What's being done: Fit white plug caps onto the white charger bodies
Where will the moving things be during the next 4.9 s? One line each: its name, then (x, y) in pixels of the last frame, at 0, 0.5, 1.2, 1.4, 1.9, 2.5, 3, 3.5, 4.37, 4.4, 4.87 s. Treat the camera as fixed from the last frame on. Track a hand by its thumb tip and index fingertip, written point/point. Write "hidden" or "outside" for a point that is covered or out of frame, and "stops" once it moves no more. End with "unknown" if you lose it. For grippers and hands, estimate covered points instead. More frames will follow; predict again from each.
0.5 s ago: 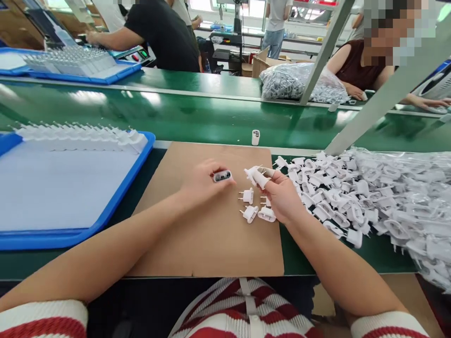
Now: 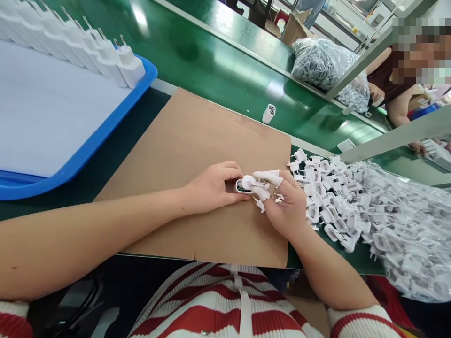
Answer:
white charger body: (242, 186) (237, 187) (215, 177) hidden outside hidden hidden hidden hidden hidden hidden
white charger body: (268, 114) (268, 114) (268, 114) (268, 114) (268, 114) (268, 114) (268, 114) (259, 136) (241, 179) (241, 178) (250, 182)
white two-pin plug cap: (250, 183) (242, 185) (225, 169) outside outside hidden hidden hidden hidden hidden hidden
white two-pin plug cap: (264, 186) (264, 186) (264, 186) (265, 184) (266, 178) (268, 181) (283, 169) (281, 172) (253, 182) (253, 182) (259, 177)
left hand: (252, 195)/(249, 189) (250, 195)/(247, 193) (225, 184)/(227, 171) (6, 13)/outside outside outside (198, 81)/(187, 66) unknown
right hand: (260, 185)/(255, 175) (256, 188)/(246, 184) (265, 188)/(267, 167) (275, 189)/(265, 179) (273, 186)/(265, 174) (272, 182)/(271, 173) (292, 170)/(282, 164) (289, 175)/(281, 168) (268, 189)/(258, 176) (267, 189)/(256, 178) (266, 180)/(263, 168)

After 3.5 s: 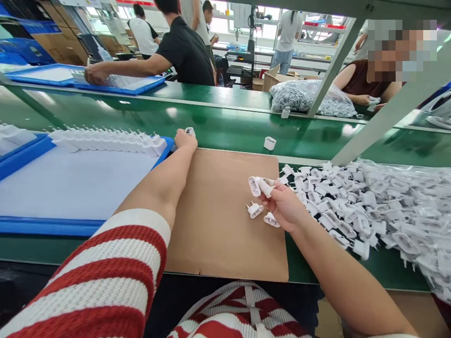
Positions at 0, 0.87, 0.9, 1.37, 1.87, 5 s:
white charger body: (255, 162) (247, 202) (247, 201) (256, 203) (253, 203) hidden
white two-pin plug cap: (254, 186) (239, 199) (238, 199) (242, 194) (244, 196) hidden
right hand: (258, 186)/(257, 183) (252, 202)/(241, 192) (251, 202)/(240, 194) (248, 195)/(243, 186) (248, 198)/(246, 191) (265, 216)/(251, 214)

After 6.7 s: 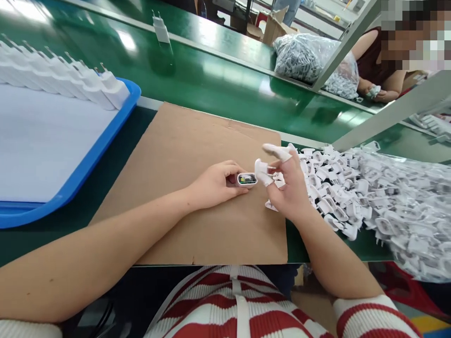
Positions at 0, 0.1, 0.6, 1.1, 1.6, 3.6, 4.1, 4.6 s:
white two-pin plug cap: (260, 170) (259, 170) (245, 180) (244, 180) (245, 179) hidden hidden hidden
left hand: (252, 192)/(251, 182) (251, 190)/(249, 184) (249, 189)/(246, 189) (250, 189)/(244, 190) (249, 189)/(244, 187) (138, 109)/(77, 85) unknown
right hand: (261, 173)/(262, 157) (262, 176)/(263, 158) (255, 180)/(245, 172) (255, 180)/(244, 176) (254, 180)/(245, 172) (235, 210)/(226, 197) (232, 201)/(231, 196) (238, 194)/(239, 189)

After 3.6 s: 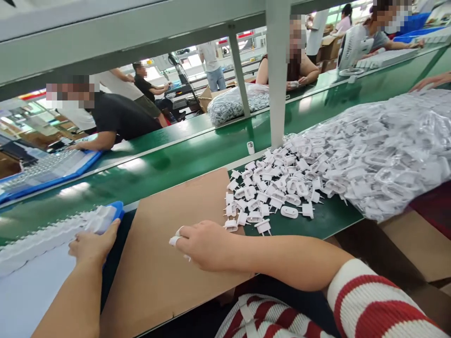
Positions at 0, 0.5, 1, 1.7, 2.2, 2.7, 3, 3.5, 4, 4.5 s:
white charger body: (251, 147) (251, 147) (251, 147) (251, 147) (205, 162) (203, 221) (208, 223) (213, 223) (211, 224) (207, 223)
white two-pin plug cap: hidden hidden hidden (235, 175) (216, 182) (203, 207) (195, 224) stops
right hand: (188, 253)/(176, 247) (196, 245)/(196, 241) (201, 236)/(204, 230) (230, 178)/(231, 173) (209, 181)/(217, 178) (203, 209)/(205, 201) (204, 219)/(194, 217) (206, 218)/(192, 218) (208, 218)/(197, 221) (207, 220)/(199, 222)

